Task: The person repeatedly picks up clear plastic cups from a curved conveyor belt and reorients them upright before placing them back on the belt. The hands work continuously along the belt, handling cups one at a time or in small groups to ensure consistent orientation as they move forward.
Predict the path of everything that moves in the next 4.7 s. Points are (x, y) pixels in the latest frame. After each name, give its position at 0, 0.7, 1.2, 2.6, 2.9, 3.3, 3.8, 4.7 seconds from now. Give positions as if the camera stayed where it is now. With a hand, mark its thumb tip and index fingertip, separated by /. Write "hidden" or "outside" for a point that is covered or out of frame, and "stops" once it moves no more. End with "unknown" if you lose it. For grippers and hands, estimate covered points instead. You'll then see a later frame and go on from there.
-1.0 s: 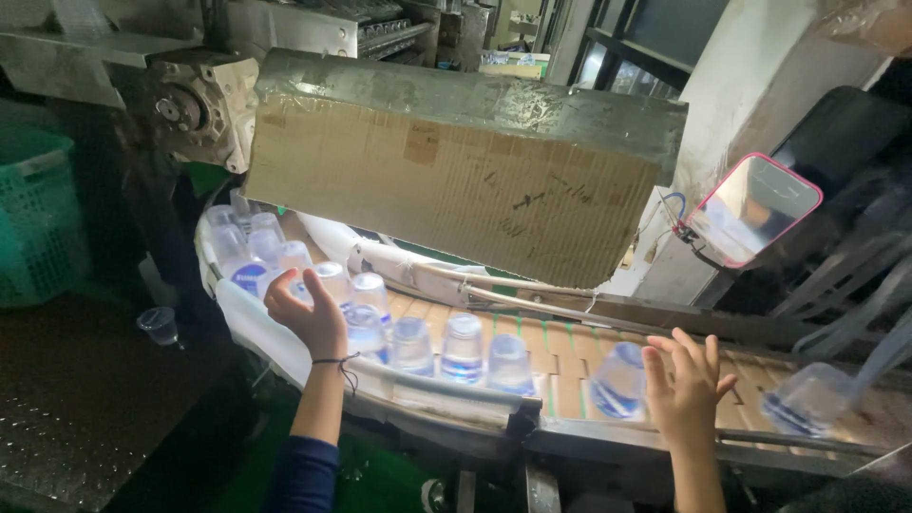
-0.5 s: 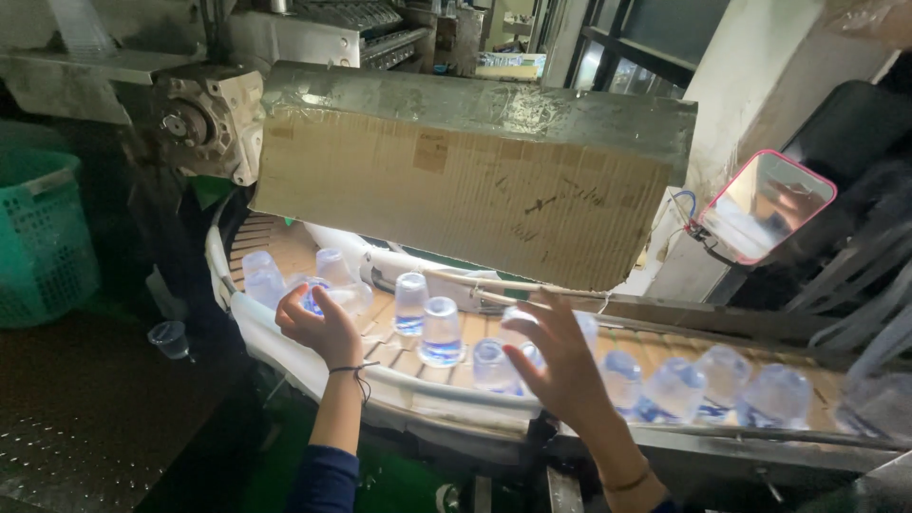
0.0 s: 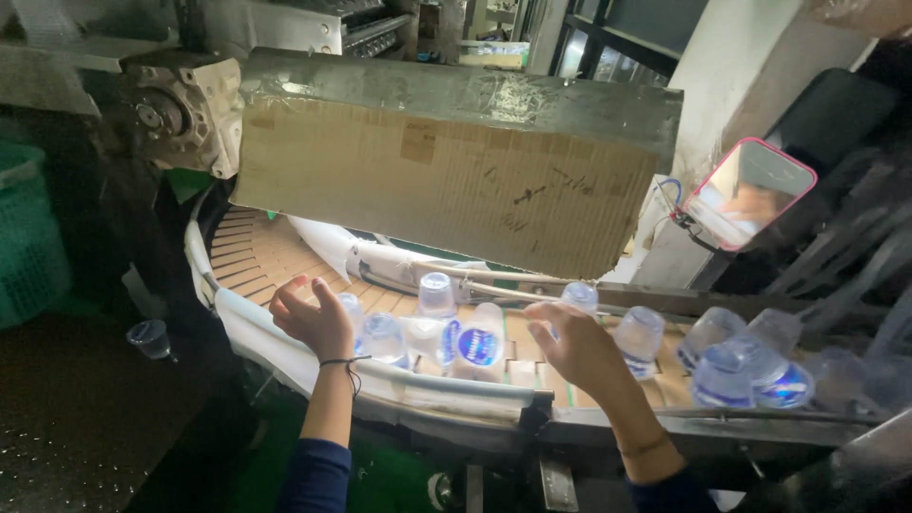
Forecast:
clear plastic cup with blue lid: (480, 342) (706, 372) (637, 336) hidden hidden hidden hidden hidden
clear plastic cup with blue lid: hidden hidden hidden (550, 364) (731, 351) (847, 295) (582, 356) (802, 359)
left hand: (317, 282)/(304, 282) (320, 282)/(312, 282) (321, 282)/(313, 281) (395, 286)/(391, 275) (390, 284)/(384, 274) (378, 278)/(370, 269) (372, 279)/(369, 276) (378, 309)/(362, 298)
right hand: (538, 322)/(533, 313) (749, 382)/(707, 332) (628, 349)/(652, 300) (555, 375)/(536, 335) (716, 341)/(729, 324) (824, 305)/(852, 276) (586, 365)/(585, 328) (676, 336)/(680, 323)

